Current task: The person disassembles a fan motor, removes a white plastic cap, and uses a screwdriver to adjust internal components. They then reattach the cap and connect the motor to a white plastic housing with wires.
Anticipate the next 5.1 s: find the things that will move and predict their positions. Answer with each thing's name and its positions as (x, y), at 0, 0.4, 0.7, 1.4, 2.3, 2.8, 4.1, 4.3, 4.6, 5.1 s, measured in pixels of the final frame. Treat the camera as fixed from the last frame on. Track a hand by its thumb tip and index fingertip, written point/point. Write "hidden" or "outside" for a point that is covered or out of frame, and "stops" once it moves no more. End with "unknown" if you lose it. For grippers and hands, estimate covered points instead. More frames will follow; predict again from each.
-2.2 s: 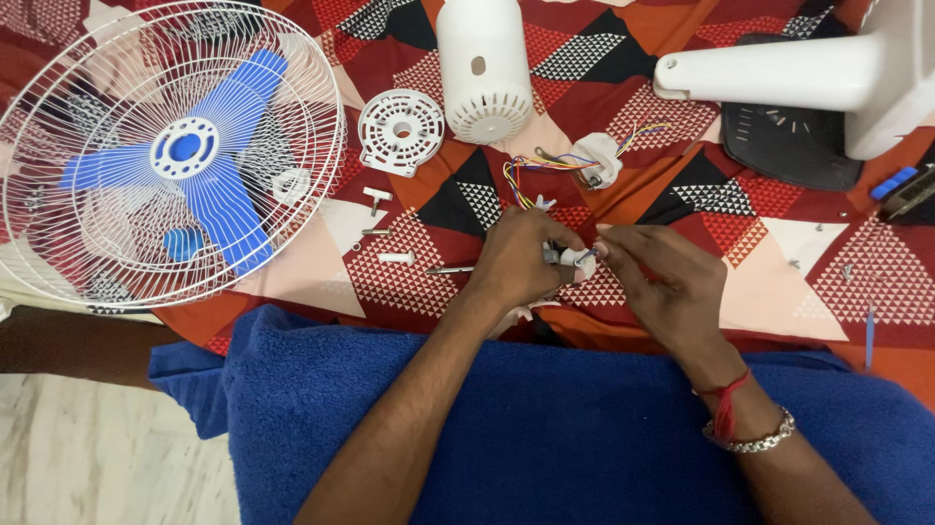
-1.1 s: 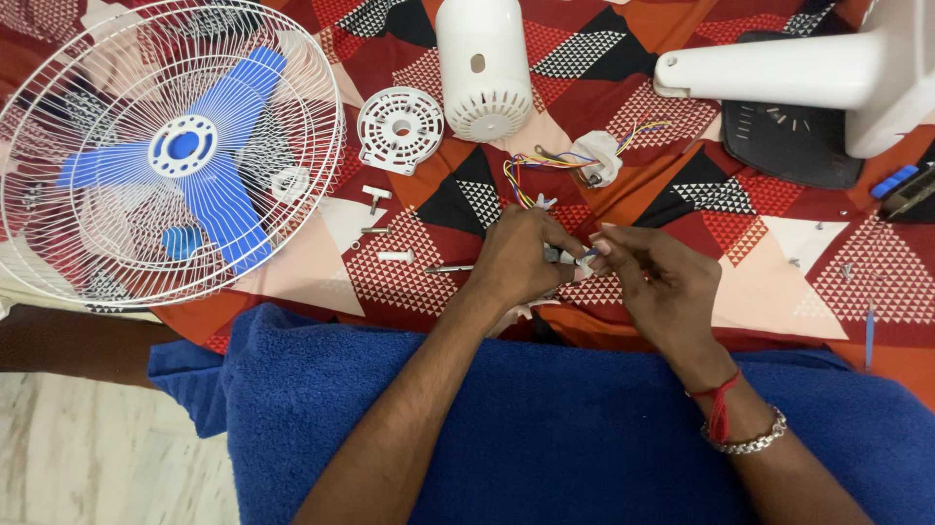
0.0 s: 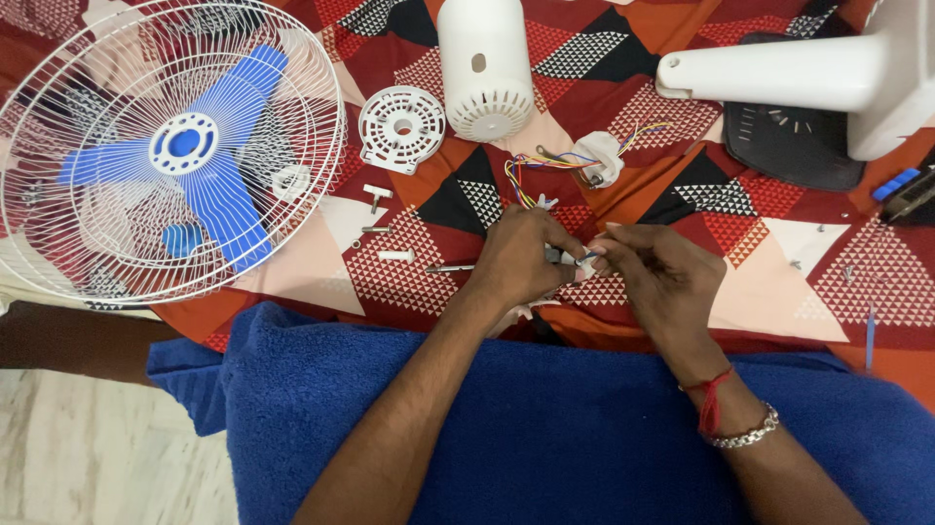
left hand: (583, 278)/(580, 252) (581, 281)/(581, 253) (582, 280)/(580, 255) (583, 283)/(578, 252) (578, 284)/(574, 251) (582, 285)/(575, 253) (600, 262)/(600, 245) (592, 260)/(591, 241) (589, 261)/(588, 240) (549, 290)/(573, 254)
right hand: (607, 238)/(611, 226) (608, 240)/(600, 222) (605, 241)/(607, 223) (597, 247)/(595, 225) (620, 232)/(610, 228) (603, 246)/(605, 223) (609, 236)/(608, 207) (612, 235)/(607, 210) (601, 241)/(606, 225) (603, 241)/(600, 223)

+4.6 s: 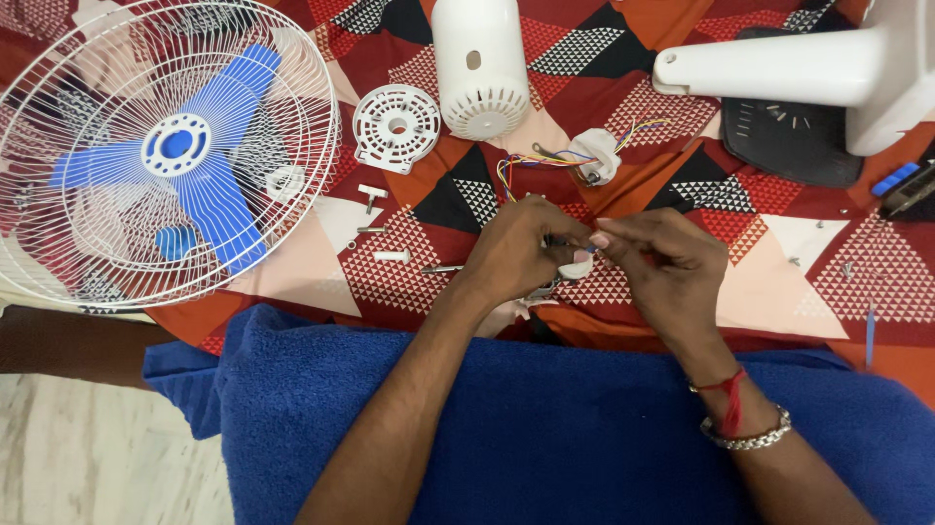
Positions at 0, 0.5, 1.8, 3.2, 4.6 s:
left hand: (587, 259)/(587, 238) (547, 288)/(572, 252) stops
right hand: (599, 239)/(604, 222) (602, 239)/(599, 220) (601, 232)/(620, 244) (612, 222)/(615, 212) (602, 238)/(610, 209)

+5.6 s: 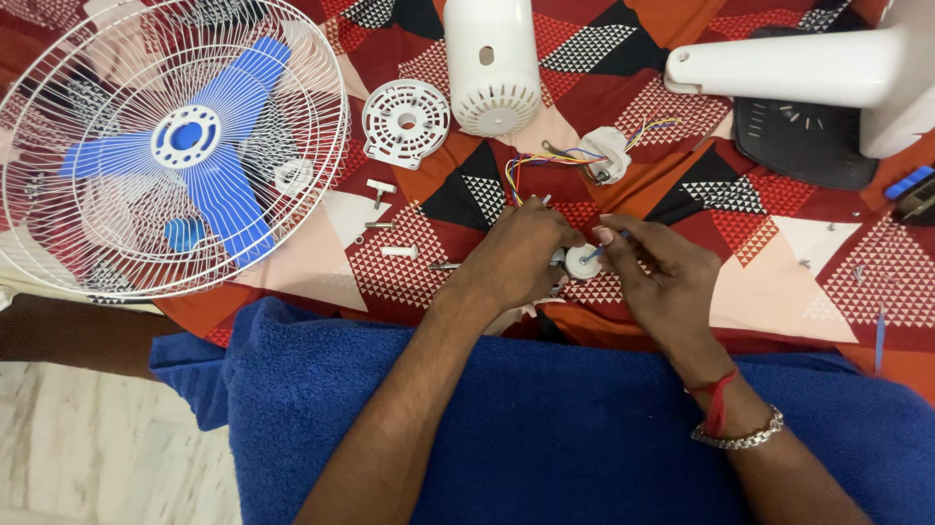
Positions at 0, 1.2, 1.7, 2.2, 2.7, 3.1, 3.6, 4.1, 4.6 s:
right hand: (603, 236)/(609, 216) (604, 243)/(607, 229) (622, 238)/(613, 233) (618, 241)/(612, 237) (618, 247)/(615, 242) (642, 269)/(609, 251) (621, 274)/(607, 260) (608, 289)/(620, 272) (621, 281)/(620, 266)

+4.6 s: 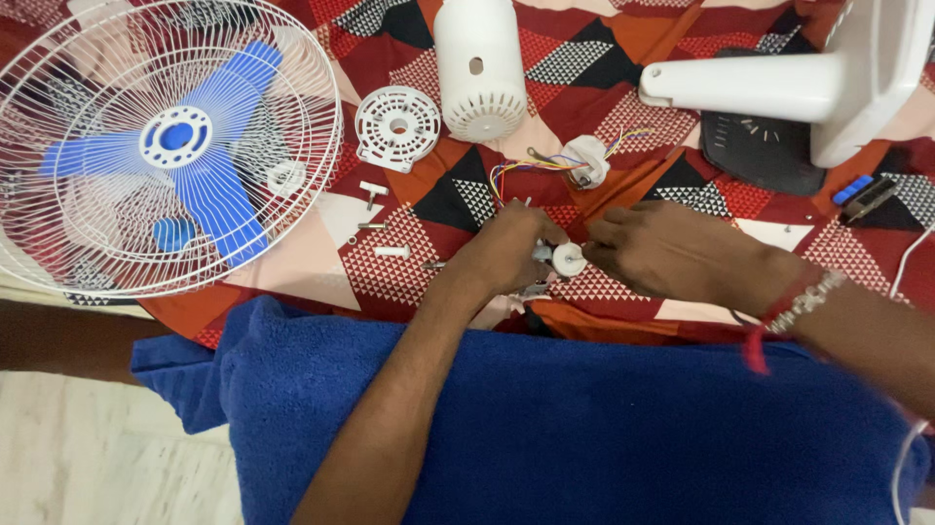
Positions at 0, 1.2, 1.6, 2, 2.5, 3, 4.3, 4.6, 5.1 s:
grey metal fan motor with white gear cap: (539, 260) (539, 257) (539, 258) (532, 257) (527, 257) (527, 259) (523, 244) (516, 223) (553, 248)
left hand: (546, 281)/(567, 246) (568, 278)/(576, 219) (568, 287)/(573, 225) (535, 296)/(537, 235) (522, 298)/(494, 218) (518, 302)/(496, 229) (527, 292)/(507, 233) (539, 237)/(505, 234) (539, 209)/(546, 253)
right hand: (604, 265)/(603, 253) (733, 263)/(744, 265) (700, 243)/(715, 241) (568, 281)/(588, 240) (556, 276)/(575, 243) (563, 276)/(573, 242) (655, 216)/(650, 218) (645, 219)/(640, 219) (591, 259)/(566, 246)

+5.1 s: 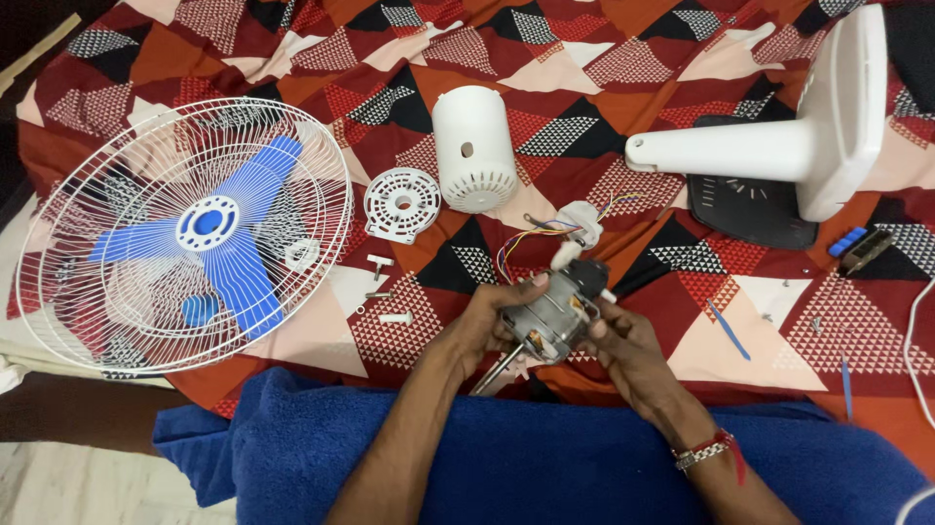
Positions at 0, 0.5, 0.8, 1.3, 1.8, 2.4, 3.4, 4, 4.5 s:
grey metal fan motor with white gear cap: (554, 312) (584, 303) (594, 298) (559, 325) (513, 284) (505, 311) (519, 332) stops
white plastic neck housing with wires: (579, 223) (579, 223) (579, 223) (579, 223) (579, 223) (576, 224) (559, 276) (540, 268) (513, 267)
left hand: (537, 278)/(550, 315) (472, 226)/(539, 288) (500, 262)/(531, 284) (576, 388)/(516, 286) (543, 321)/(473, 257) (518, 354)/(480, 230) (590, 322)/(567, 227) (553, 259)/(534, 250) (506, 244)/(493, 239)
right hand: (591, 323)/(568, 308) (605, 307)/(587, 294) (606, 313)/(602, 295) (562, 370)/(562, 313) (611, 286)/(619, 254) (603, 229)/(600, 208) (636, 262)/(620, 268) (671, 222)/(674, 214) (613, 377)/(549, 303)

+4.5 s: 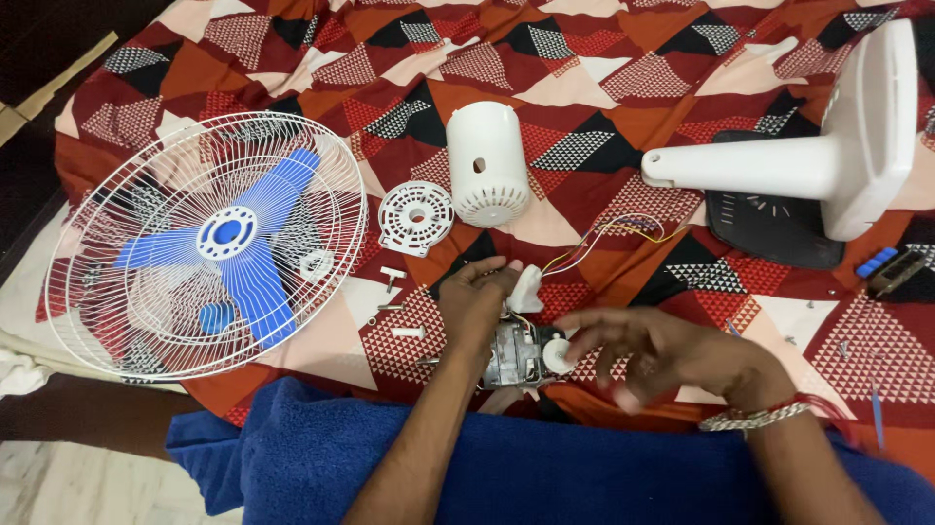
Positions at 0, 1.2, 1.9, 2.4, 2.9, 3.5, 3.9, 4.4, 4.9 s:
grey metal fan motor with white gear cap: (517, 354) (517, 354) (517, 354) (538, 365) (533, 347) (525, 307) (527, 307) (535, 320) (539, 343)
white plastic neck housing with wires: (524, 290) (566, 289) (616, 286) (631, 308) (625, 311) (622, 293) (621, 293) (629, 289) (631, 290)
left hand: (519, 267)/(506, 261) (544, 313)/(518, 257) (542, 303)/(535, 279) (546, 391)/(521, 296) (525, 393)/(516, 270) (512, 338)/(499, 268) (503, 331)/(511, 273) (518, 351)/(521, 285) (528, 367)/(545, 284)
right hand: (625, 410)/(561, 329) (586, 276)/(577, 260) (639, 285)/(643, 266) (653, 316)/(691, 302) (645, 320)/(656, 320) (641, 302)/(648, 305) (643, 303)/(650, 302) (650, 299)/(659, 295) (654, 300)/(661, 295)

